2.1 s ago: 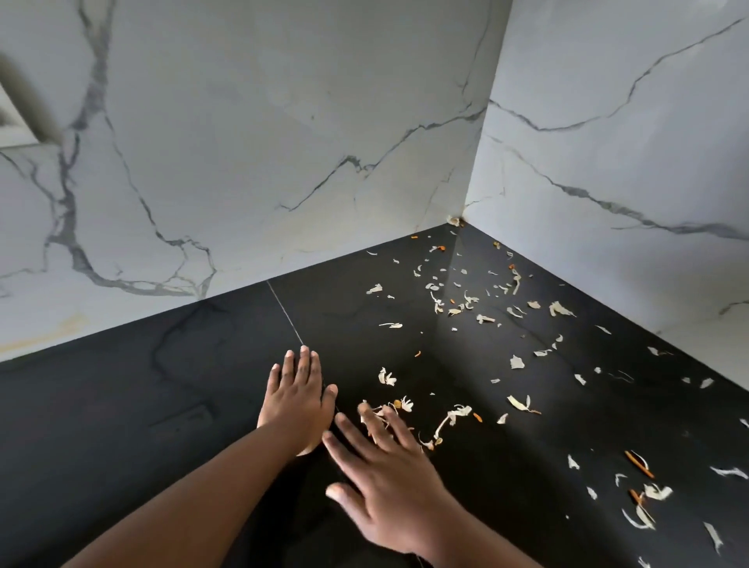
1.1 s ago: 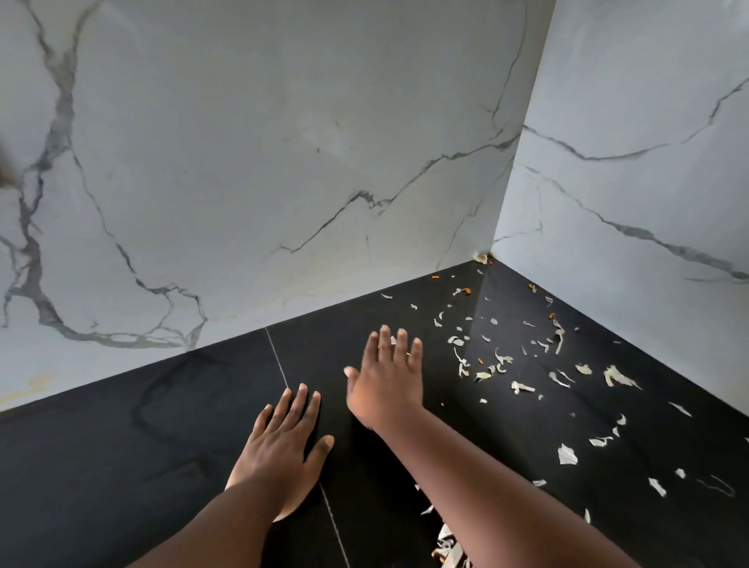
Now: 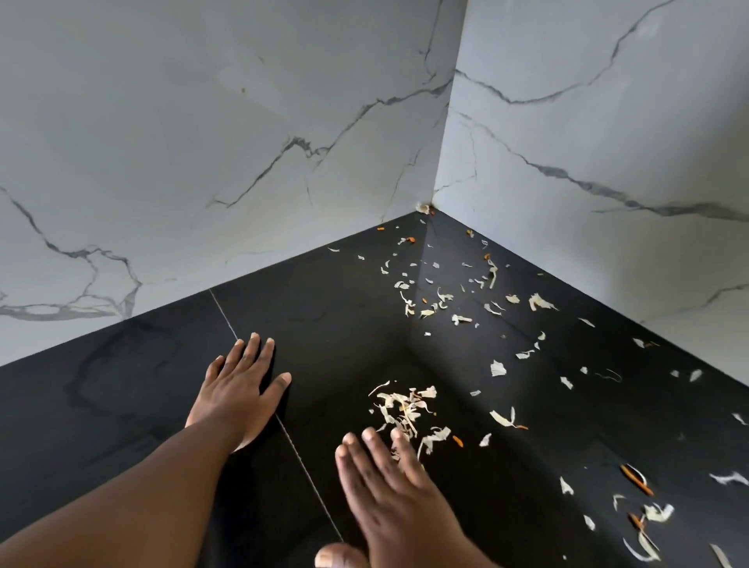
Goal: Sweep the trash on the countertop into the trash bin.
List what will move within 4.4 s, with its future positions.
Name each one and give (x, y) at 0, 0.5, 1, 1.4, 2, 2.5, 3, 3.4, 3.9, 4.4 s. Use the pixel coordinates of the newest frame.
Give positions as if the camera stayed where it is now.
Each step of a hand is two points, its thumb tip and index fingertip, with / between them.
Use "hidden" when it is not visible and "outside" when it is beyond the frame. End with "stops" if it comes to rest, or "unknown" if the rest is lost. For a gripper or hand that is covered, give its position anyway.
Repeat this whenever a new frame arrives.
white and orange vegetable peel scraps: (407, 422) (418, 422) (405, 415) (405, 415) (428, 324) (441, 317) (440, 347) (426, 332) (432, 340) (408, 403)
left hand: (285, 367)/(268, 329) (283, 362)/(267, 326) (298, 361)/(293, 314) (308, 345)/(284, 297) (305, 348)/(283, 301) (305, 350)/(284, 303) (307, 352)/(287, 306) (310, 346)/(292, 301) (307, 350)/(288, 303) (306, 352)/(284, 306)
right hand: (321, 533)/(359, 477) (300, 463)/(324, 415) (338, 311)/(374, 282) (296, 256)/(331, 233) (370, 301)/(401, 308) (386, 247)/(398, 233) (392, 325)/(370, 307) (367, 231)/(386, 229) (374, 341)/(347, 312) (382, 380)/(348, 334)

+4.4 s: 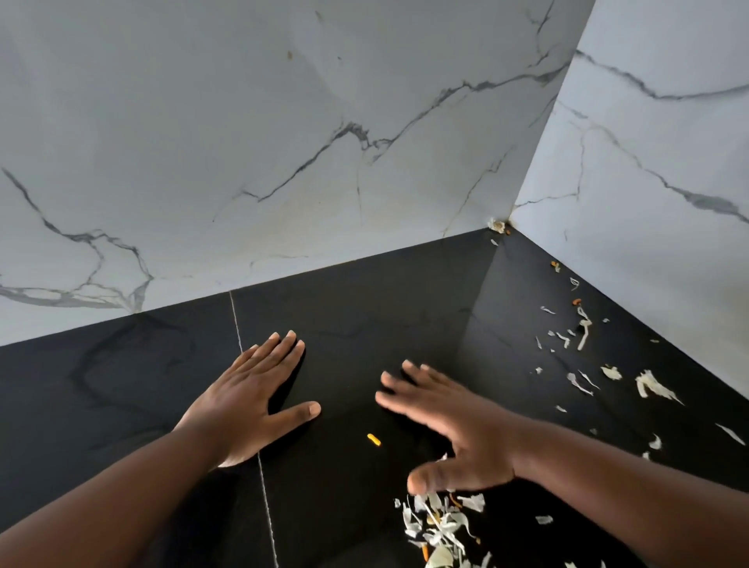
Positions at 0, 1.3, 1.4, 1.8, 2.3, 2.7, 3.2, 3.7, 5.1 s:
white and orange vegetable peel scraps: (442, 521) (508, 468) (508, 468) (479, 483) (533, 425) (533, 425) (478, 415) (494, 422) (481, 472)
left hand: (317, 404)/(304, 333) (430, 361)/(404, 299) (430, 360)/(404, 299) (427, 362)/(405, 302) (434, 353)/(411, 291) (426, 367)/(393, 340) (431, 357)/(409, 294) (431, 356)/(409, 298) (417, 350)/(406, 303)
right hand: (409, 483)/(375, 388) (556, 324)/(567, 280) (541, 300)/(555, 262) (525, 323)/(523, 287) (496, 267)/(503, 249) (482, 232)/(496, 226) (474, 377)/(454, 369) (455, 254)/(469, 234) (529, 521)/(515, 390)

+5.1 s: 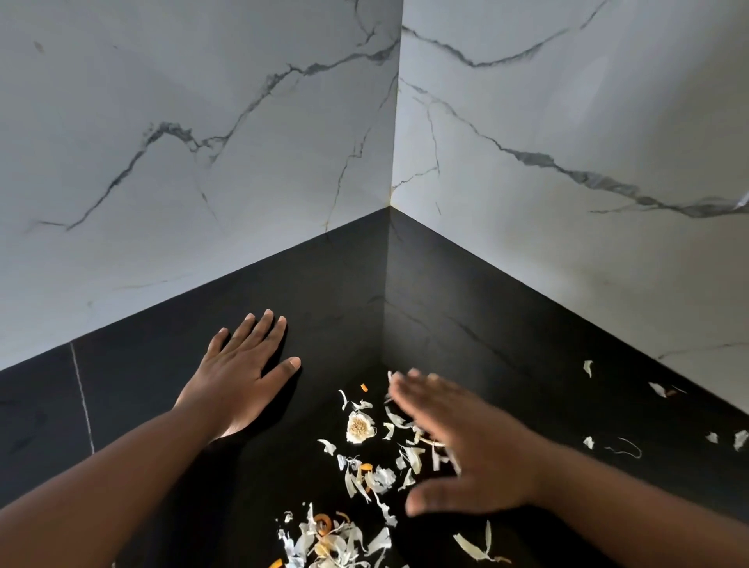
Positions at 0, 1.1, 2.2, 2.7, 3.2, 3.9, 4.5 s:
white and orange vegetable peel scraps: (369, 468) outside outside outside outside outside outside
left hand: (293, 358)/(282, 310) outside outside unknown
right hand: (406, 509)/(389, 376) outside/(318, 566) outside unknown

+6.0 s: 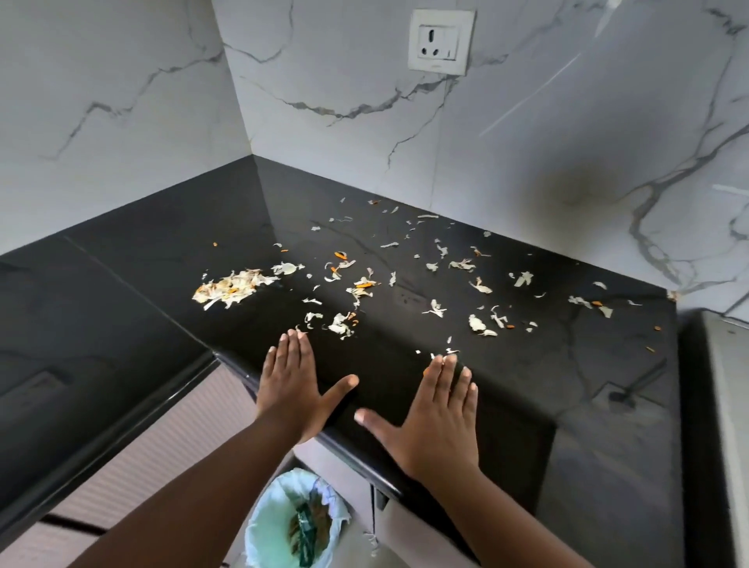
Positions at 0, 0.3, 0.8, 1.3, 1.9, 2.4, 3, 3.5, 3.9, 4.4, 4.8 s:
white and orange vegetable peel scraps: (349, 299) (393, 311) (364, 301) (364, 301) (364, 301) (405, 324) (416, 315) (349, 298) stops
left hand: (352, 374)/(297, 329) (343, 372)/(297, 330) (349, 378)/(293, 329) (363, 343)/(303, 313) (380, 345)/(321, 307) (378, 341)/(327, 303) (375, 338)/(323, 300) (370, 334)/(303, 300) (348, 324)/(288, 298) (183, 303)/(140, 292) (182, 303)/(143, 291)
right hand: (362, 408)/(446, 353) (354, 348)/(420, 317) (418, 388)/(476, 344) (571, 376)/(628, 341) (562, 290)/(598, 264) (409, 322)/(423, 275) (455, 372)/(498, 306) (326, 313)/(369, 258) (358, 280)/(389, 254) (247, 353)/(304, 283) (254, 294)/(318, 257)

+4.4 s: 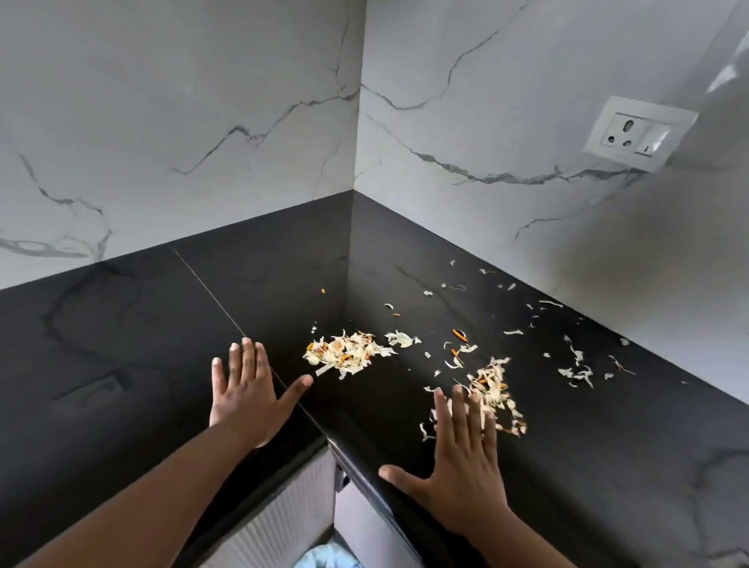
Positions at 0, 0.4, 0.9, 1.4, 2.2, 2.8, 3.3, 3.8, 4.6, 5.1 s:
white and orange vegetable peel scraps: (482, 392) (482, 392) (482, 392) (476, 391) (383, 357) (389, 353) stops
left hand: (309, 374)/(255, 340) (306, 371)/(257, 338) (310, 375)/(260, 338) (314, 376)/(261, 338) (316, 377)/(264, 336) (352, 380)/(298, 330) (461, 413)/(411, 363) (472, 412)/(410, 359) (484, 416)/(420, 358) (478, 412)/(420, 355)
right hand: (385, 464)/(452, 383) (388, 379)/(457, 345) (463, 448)/(548, 401) (458, 436)/(512, 352) (385, 390)/(417, 311) (535, 353)/(533, 349) (604, 378)/(629, 347) (574, 364)/(590, 329) (682, 392)/(721, 393) (516, 377)/(525, 339)

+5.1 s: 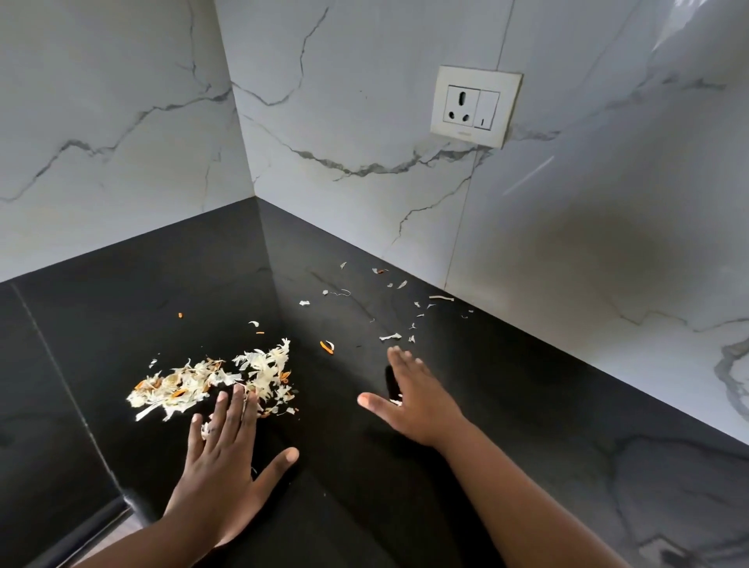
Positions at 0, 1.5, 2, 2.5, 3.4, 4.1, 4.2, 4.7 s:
white and orange vegetable peel scraps: (222, 382) (237, 384) (239, 385) (241, 382) (234, 390) (219, 404) (205, 400) (193, 387)
left hand: (290, 448)/(246, 384) (298, 439)/(229, 404) (287, 458)/(230, 437) (239, 414)/(226, 378) (291, 437)/(218, 382) (130, 383)/(134, 333) (119, 357)/(122, 315) (171, 330)/(192, 288)
right hand: (362, 395)/(391, 345) (339, 384)/(347, 320) (353, 288)/(374, 259) (283, 316)/(283, 283) (382, 355)/(415, 311) (223, 501)/(330, 389) (207, 493)/(327, 389) (181, 434)/(286, 348)

